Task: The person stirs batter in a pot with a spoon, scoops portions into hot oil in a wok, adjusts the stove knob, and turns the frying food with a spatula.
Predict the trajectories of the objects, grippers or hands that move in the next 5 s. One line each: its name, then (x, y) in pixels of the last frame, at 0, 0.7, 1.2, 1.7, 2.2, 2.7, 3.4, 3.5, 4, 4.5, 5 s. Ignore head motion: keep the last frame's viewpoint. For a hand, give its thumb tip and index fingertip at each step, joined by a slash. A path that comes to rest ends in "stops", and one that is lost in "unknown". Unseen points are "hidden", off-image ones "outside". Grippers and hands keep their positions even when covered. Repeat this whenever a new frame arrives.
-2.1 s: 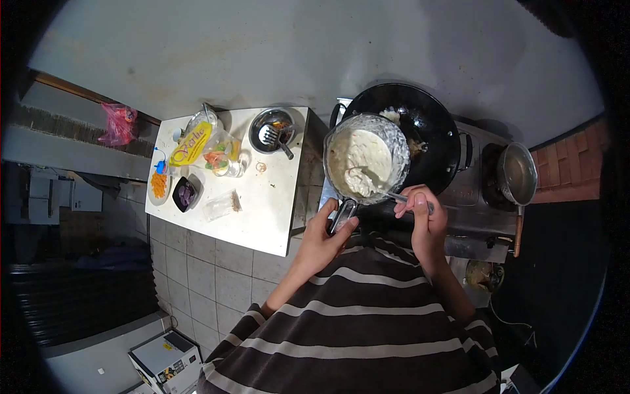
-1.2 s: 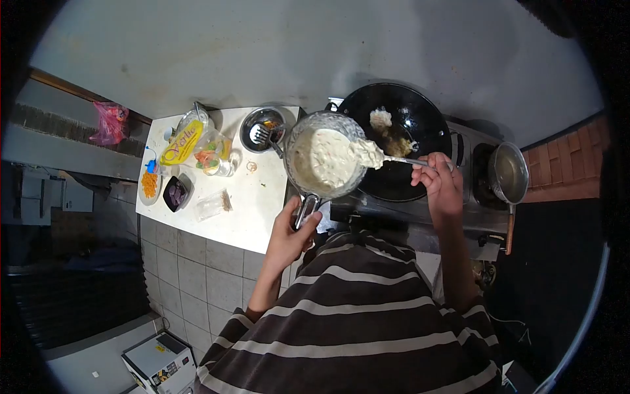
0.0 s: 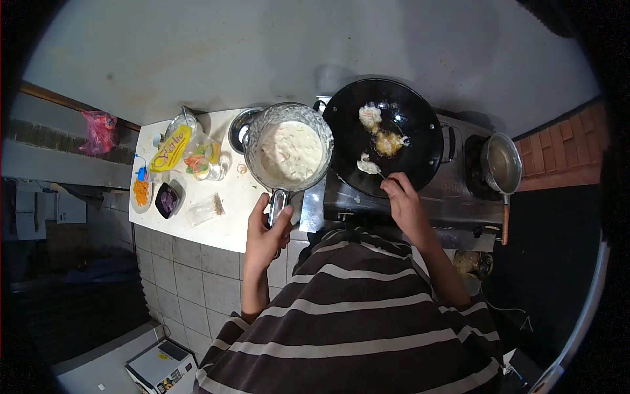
metal saucepan of batter: (289, 152) (291, 153) (291, 154) (292, 154) (290, 155) (271, 164) (239, 204) (239, 206) (236, 194) (234, 188) (234, 188)
metal batter spoon: (380, 173) (381, 169) (381, 162) (386, 157) (395, 151) (336, 165) (247, 212) (252, 211) (246, 193) (244, 186) (244, 186)
right hand: (389, 191)/(386, 186) (387, 185)/(386, 179) (390, 177)/(388, 172) (402, 166)/(399, 167) (429, 148)/(419, 152) (394, 167)/(373, 171) (266, 222)/(275, 208) (274, 221)/(279, 210) (264, 235)/(267, 234) (264, 181)/(277, 171) (258, 151)/(264, 144)

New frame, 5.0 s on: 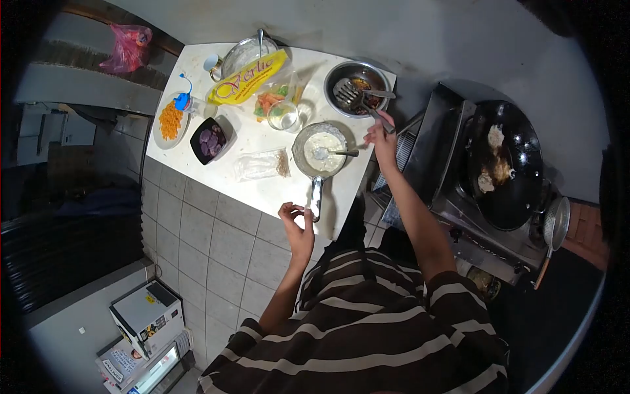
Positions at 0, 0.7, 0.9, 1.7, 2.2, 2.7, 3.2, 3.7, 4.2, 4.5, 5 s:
slotted spatula: (366, 105) (393, 106) (421, 120) (589, 207) (574, 191) (573, 188) (575, 182) (572, 190) (588, 197) (581, 208) (569, 205)
left hand: (309, 211)/(293, 203) (310, 174)/(295, 166) (331, 170)/(321, 164) (414, 201)/(409, 197) (409, 241)/(404, 238) (411, 241)/(406, 238) (413, 235)/(409, 232) (414, 232)/(408, 230) (411, 232)/(407, 230) (413, 227)/(408, 224) (408, 221)/(403, 219)
right hand: (374, 120)/(378, 113) (386, 136)/(385, 125) (408, 142)/(408, 134) (572, 198)/(571, 185) (557, 183)/(556, 173) (558, 179)/(557, 168) (558, 177)/(557, 167) (555, 181)/(554, 171) (572, 185)/(571, 174) (566, 202)/(564, 192) (551, 210)/(548, 202)

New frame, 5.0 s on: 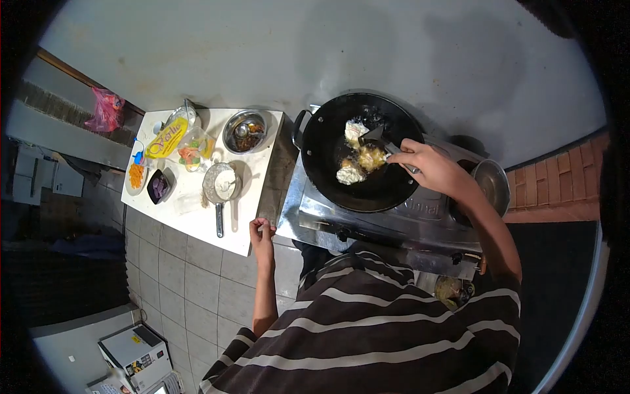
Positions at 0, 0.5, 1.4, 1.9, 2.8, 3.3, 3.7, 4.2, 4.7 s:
slotted spatula: (388, 144) (386, 153) (391, 157) (375, 147) (380, 155) (390, 152) (390, 139) (369, 162) (348, 164)
left hand: (266, 221)/(266, 220) (267, 219)/(265, 218) (264, 224)/(264, 223) (262, 224)/(262, 223) (262, 225)/(262, 224) (265, 222)/(264, 222) (261, 222)/(260, 221) (241, 180)/(242, 179) (240, 173)/(241, 172)
right hand: (407, 168)/(393, 161) (413, 177)/(392, 169) (413, 176)/(401, 172) (401, 170)/(388, 164) (396, 172)/(385, 166) (406, 166)/(398, 161) (403, 157)/(397, 146) (373, 183)/(376, 170) (348, 177)/(351, 167)

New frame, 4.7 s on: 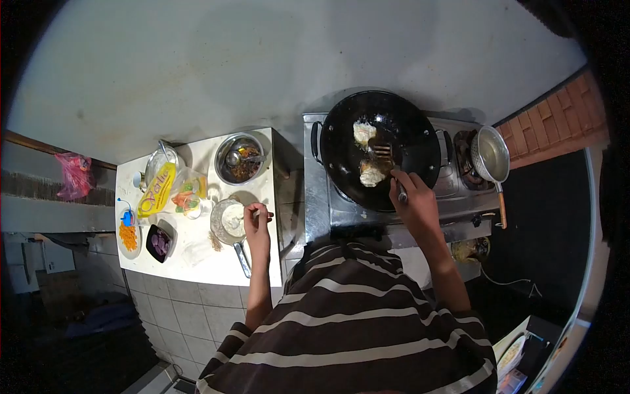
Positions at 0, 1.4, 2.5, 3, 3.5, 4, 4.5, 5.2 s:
slotted spatula: (392, 171) (441, 156) (425, 128) (442, 128) (427, 132) (429, 128) (422, 127) (418, 133)
left hand: (264, 208)/(263, 207) (282, 207)/(281, 206) (270, 213)/(269, 212) (303, 211)/(301, 210) (312, 237)/(310, 237) (318, 244)/(316, 243) stops
right hand: (394, 184)/(396, 173) (446, 159)/(454, 157) (432, 121)/(438, 122) (445, 117)/(452, 118) (424, 119)/(429, 114) (426, 110)/(430, 104) (427, 108)/(431, 112) (429, 109)/(426, 116)

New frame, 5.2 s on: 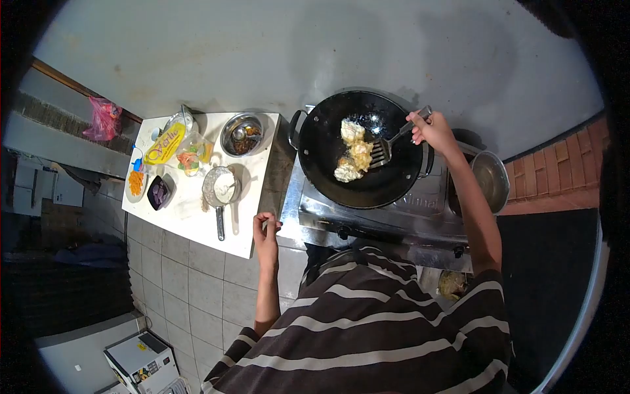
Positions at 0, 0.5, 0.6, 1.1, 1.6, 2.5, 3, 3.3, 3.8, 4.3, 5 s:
slotted spatula: (397, 137) (408, 129) (411, 128) (398, 134) (405, 159) (394, 165) (364, 157) (361, 155) (366, 144) (364, 144) (369, 139)
golden fritter: (360, 155) (369, 148) (375, 148) (375, 169) (377, 175) (367, 160) (359, 154) stops
left hand: (272, 217)/(272, 216) (273, 218)/(273, 216) (274, 217)/(273, 215) (272, 218)/(271, 217) (276, 217)/(276, 216) (277, 218)/(276, 216) (252, 205)/(254, 205) (251, 197)/(253, 196) (249, 185)/(250, 184) stops
right hand: (412, 114)/(409, 121) (427, 107)/(422, 113) (431, 107)/(425, 112) (416, 130)/(408, 131) (437, 166)/(427, 161) (403, 167)/(402, 161) (371, 164)/(373, 156) (367, 164)/(369, 157) (371, 144)/(376, 142) (373, 132)/(383, 133) (381, 126)/(391, 137)

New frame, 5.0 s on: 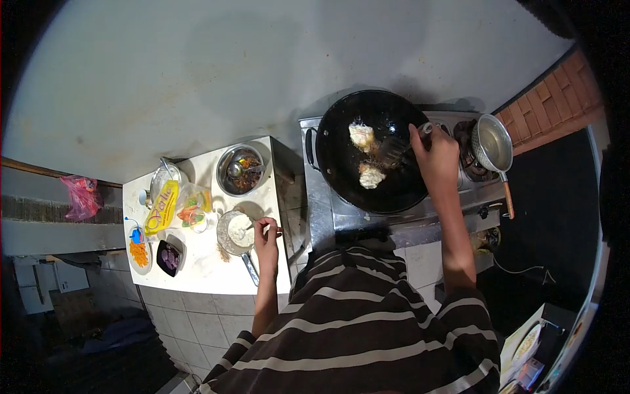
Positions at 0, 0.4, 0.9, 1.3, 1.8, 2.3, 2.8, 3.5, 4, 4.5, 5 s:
slotted spatula: (405, 144) (400, 140) (420, 149) (434, 153) (431, 174) (452, 156) (442, 139) (430, 150) (433, 157) (420, 161) (418, 162)
left hand: (274, 222)/(274, 221) (279, 220)/(279, 220) (295, 222)/(295, 222) (315, 224)/(334, 241) (335, 235)/(346, 243) (361, 254)/(361, 256) (347, 239)/(337, 233) (340, 231)/(319, 229) (339, 232)/(317, 227) (338, 230)/(315, 222) (339, 232)/(314, 222)
right hand: (414, 129)/(424, 136) (403, 123)/(421, 130) (442, 131)/(445, 135) (460, 144)/(456, 146) (450, 166)/(449, 171) (460, 146)/(465, 149) (434, 122)/(438, 114) (420, 114)/(428, 113) (438, 147)/(450, 149) (429, 164)/(435, 160) (460, 163)/(454, 163)

